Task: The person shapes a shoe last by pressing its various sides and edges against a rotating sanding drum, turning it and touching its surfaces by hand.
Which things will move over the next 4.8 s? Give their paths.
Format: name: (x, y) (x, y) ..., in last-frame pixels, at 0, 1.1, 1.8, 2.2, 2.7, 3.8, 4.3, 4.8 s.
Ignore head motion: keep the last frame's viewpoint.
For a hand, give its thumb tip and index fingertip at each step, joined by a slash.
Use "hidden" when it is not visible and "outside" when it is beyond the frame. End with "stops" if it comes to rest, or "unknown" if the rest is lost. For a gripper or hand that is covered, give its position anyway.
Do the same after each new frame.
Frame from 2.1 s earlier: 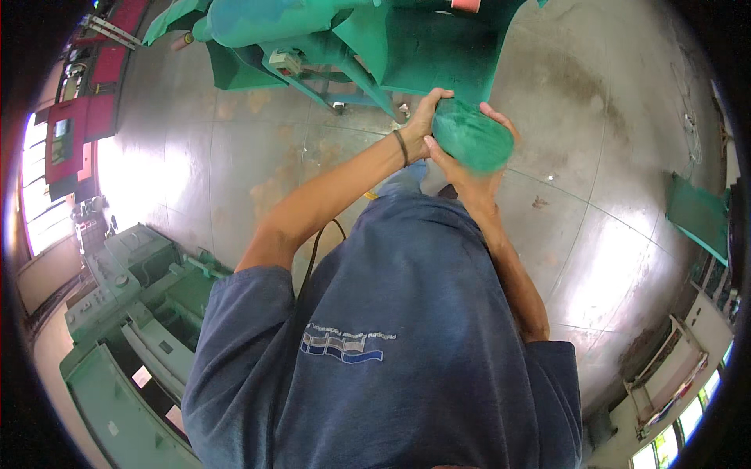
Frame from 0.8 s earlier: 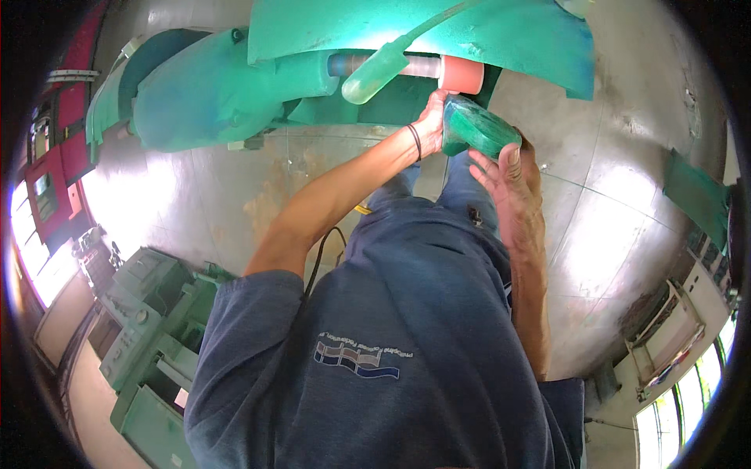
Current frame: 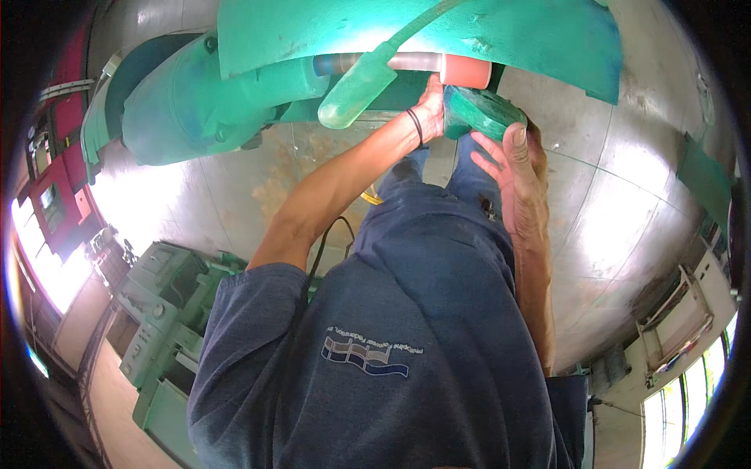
green shoe last: (481, 114) (485, 125) (486, 129) (491, 145) (493, 143) (498, 180) (443, 141) (429, 99)
left hand: (453, 70)/(476, 84) (443, 67)/(467, 76) (435, 62)/(464, 71) (433, 62)/(461, 68) (439, 55)/(465, 71) (457, 76)/(481, 89) (424, 86)/(452, 101) (412, 72)/(445, 79)
right hand: (521, 126)/(504, 111) (504, 162)/(517, 111) (514, 176)/(519, 114) (519, 217)/(531, 122) (519, 228)/(539, 127) (496, 310)/(552, 165) (462, 196)/(489, 119) (454, 115)/(449, 84)

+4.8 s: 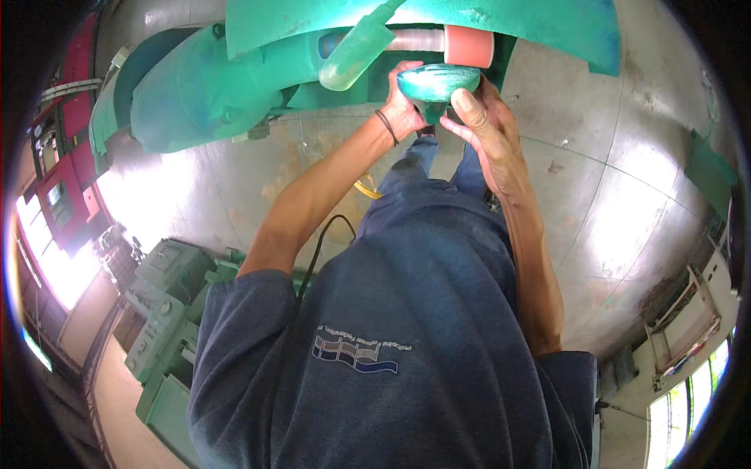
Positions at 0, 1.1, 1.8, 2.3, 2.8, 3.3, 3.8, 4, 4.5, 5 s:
green shoe last: (437, 87) (430, 89) (427, 113) (432, 96) (432, 135) (440, 118) (477, 193) (536, 234) (501, 223) (462, 230)
left hand: (419, 62)/(453, 70) (414, 60)/(451, 69) (432, 69)/(461, 83) (429, 47)/(459, 61) (417, 54)/(449, 65) (408, 43)/(442, 51) (402, 93)/(450, 99) (428, 211)/(462, 171) (481, 292)/(490, 233) (463, 279)/(465, 245)
right hand: (462, 96)/(457, 69) (439, 111)/(454, 63) (407, 182)/(475, 82) (421, 142)/(466, 70) (407, 228)/(479, 101) (429, 201)/(485, 87) (420, 290)/(474, 194) (566, 284)/(565, 223) (599, 270)/(575, 211) (499, 244)/(505, 237)

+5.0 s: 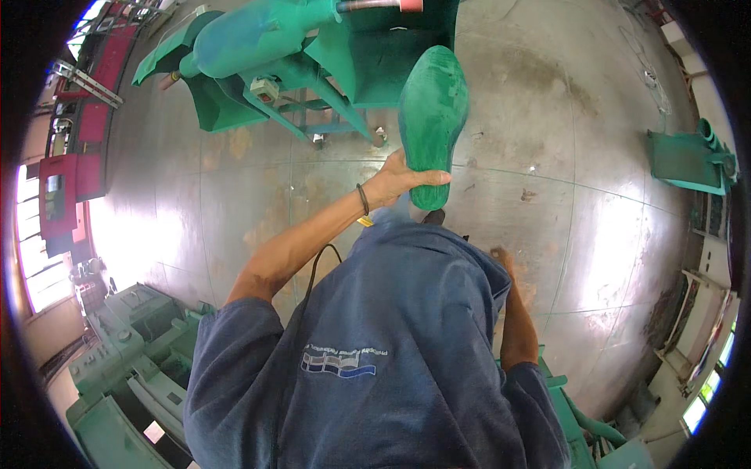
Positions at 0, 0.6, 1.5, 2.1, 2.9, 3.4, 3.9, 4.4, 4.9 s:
green shoe last: (433, 123) (431, 118) (448, 40) (442, 38) (440, 43) (445, 47) (455, 47) (465, 49) (450, 56)
left hand: (446, 178)/(441, 156) (448, 148)/(443, 135) (407, 45)/(419, 46) (406, 49)/(416, 50) (404, 39)/(414, 41) (412, 35)/(417, 36) (422, 27)/(426, 32) (432, 22)/(436, 29) (422, 42)/(423, 40)
right hand: (485, 249)/(490, 245) (439, 189)/(452, 137) (467, 10)/(478, 35) (456, 3)/(483, 28) (466, 14)/(481, 40) (487, 32)/(491, 53) (506, 42)/(507, 59) (516, 51)/(517, 68) (480, 58)/(488, 57)

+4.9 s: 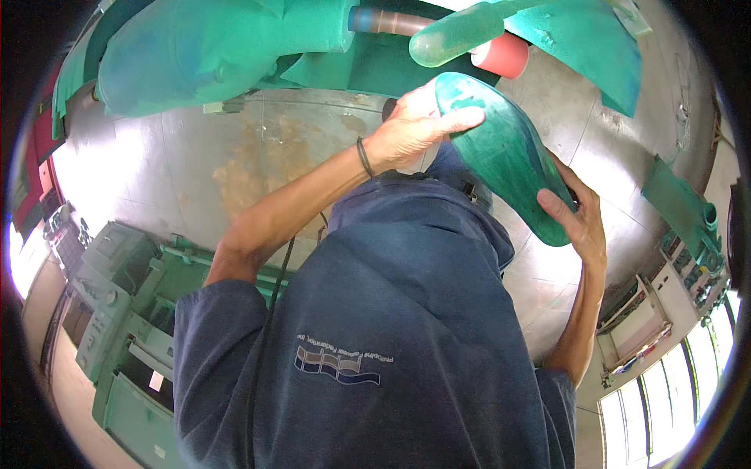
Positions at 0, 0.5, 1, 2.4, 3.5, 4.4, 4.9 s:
green shoe last: (507, 155) (497, 131) (500, 131) (519, 148) (511, 144) (510, 135) (510, 134)
left hand: (479, 120)/(480, 97) (446, 91)/(453, 75) (449, 89)/(456, 73) (501, 118)/(495, 88) (503, 119)/(494, 89) (495, 108)/(486, 82) (495, 111)/(486, 84)
right hand: (540, 196)/(550, 155) (544, 150)/(535, 123) (546, 151)/(537, 123) (559, 195)/(555, 153) (547, 195)/(548, 155) (546, 178)/(548, 138) (550, 177)/(548, 135)

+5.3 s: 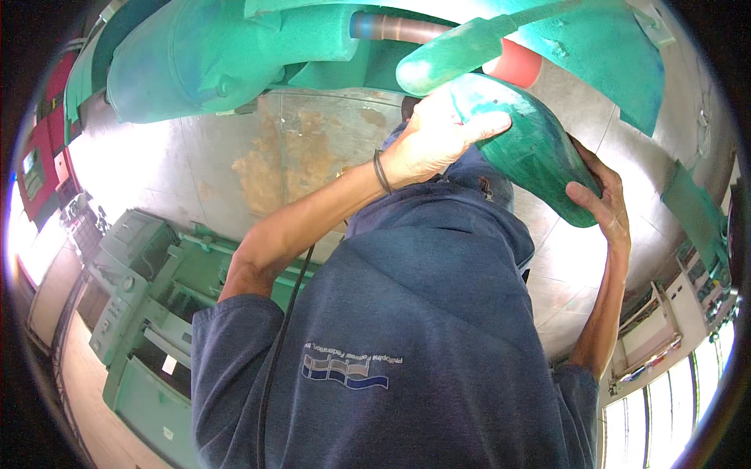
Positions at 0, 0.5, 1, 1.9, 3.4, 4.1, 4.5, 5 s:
green shoe last: (527, 144) (520, 138) (515, 131) (500, 157) (470, 214) (470, 214) (508, 185) (524, 160)
left hand: (507, 126)/(498, 92) (487, 119)/(481, 90) (471, 108)/(462, 81) (486, 140)/(470, 102) (401, 205)/(458, 211) (489, 203)/(468, 151) (487, 118)/(490, 104) (487, 99)/(492, 83)
right hand: (568, 191)/(568, 142) (565, 179)/(560, 129) (560, 158)/(548, 113) (513, 227)/(528, 146) (440, 263)/(447, 206) (462, 257)/(478, 197) (528, 244)/(535, 176) (562, 207)/(556, 151)

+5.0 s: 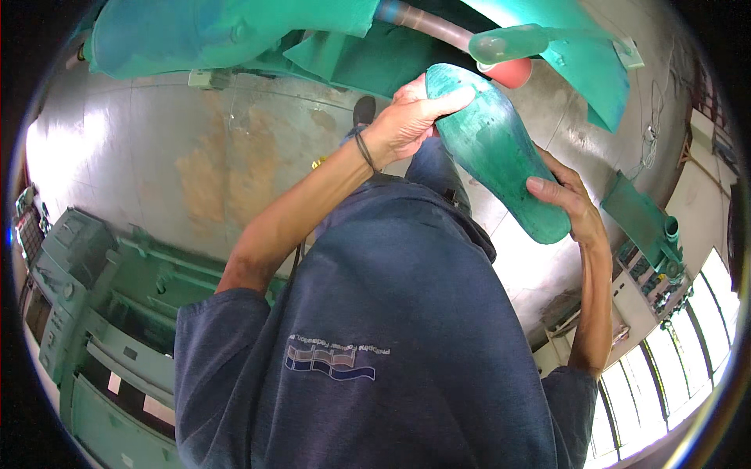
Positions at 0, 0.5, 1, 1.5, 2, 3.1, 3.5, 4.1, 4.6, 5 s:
green shoe last: (495, 149) (495, 147) (511, 158) (513, 160) (522, 166) (512, 159) (505, 154) (493, 142) (501, 149) (497, 143)
left hand: (468, 93)/(470, 81) (470, 93)/(472, 80) (491, 108)/(491, 94) (497, 111)/(495, 95) (502, 118)/(499, 95) (497, 116)/(496, 92) (487, 108)/(486, 88) (466, 96)/(468, 77) (470, 101)/(470, 79) (462, 97)/(463, 76)
right hand: (533, 187)/(521, 144) (535, 185)/(525, 144) (551, 208)/(540, 160) (551, 210)/(540, 161) (557, 217)/(552, 160) (546, 212)/(543, 157) unknown

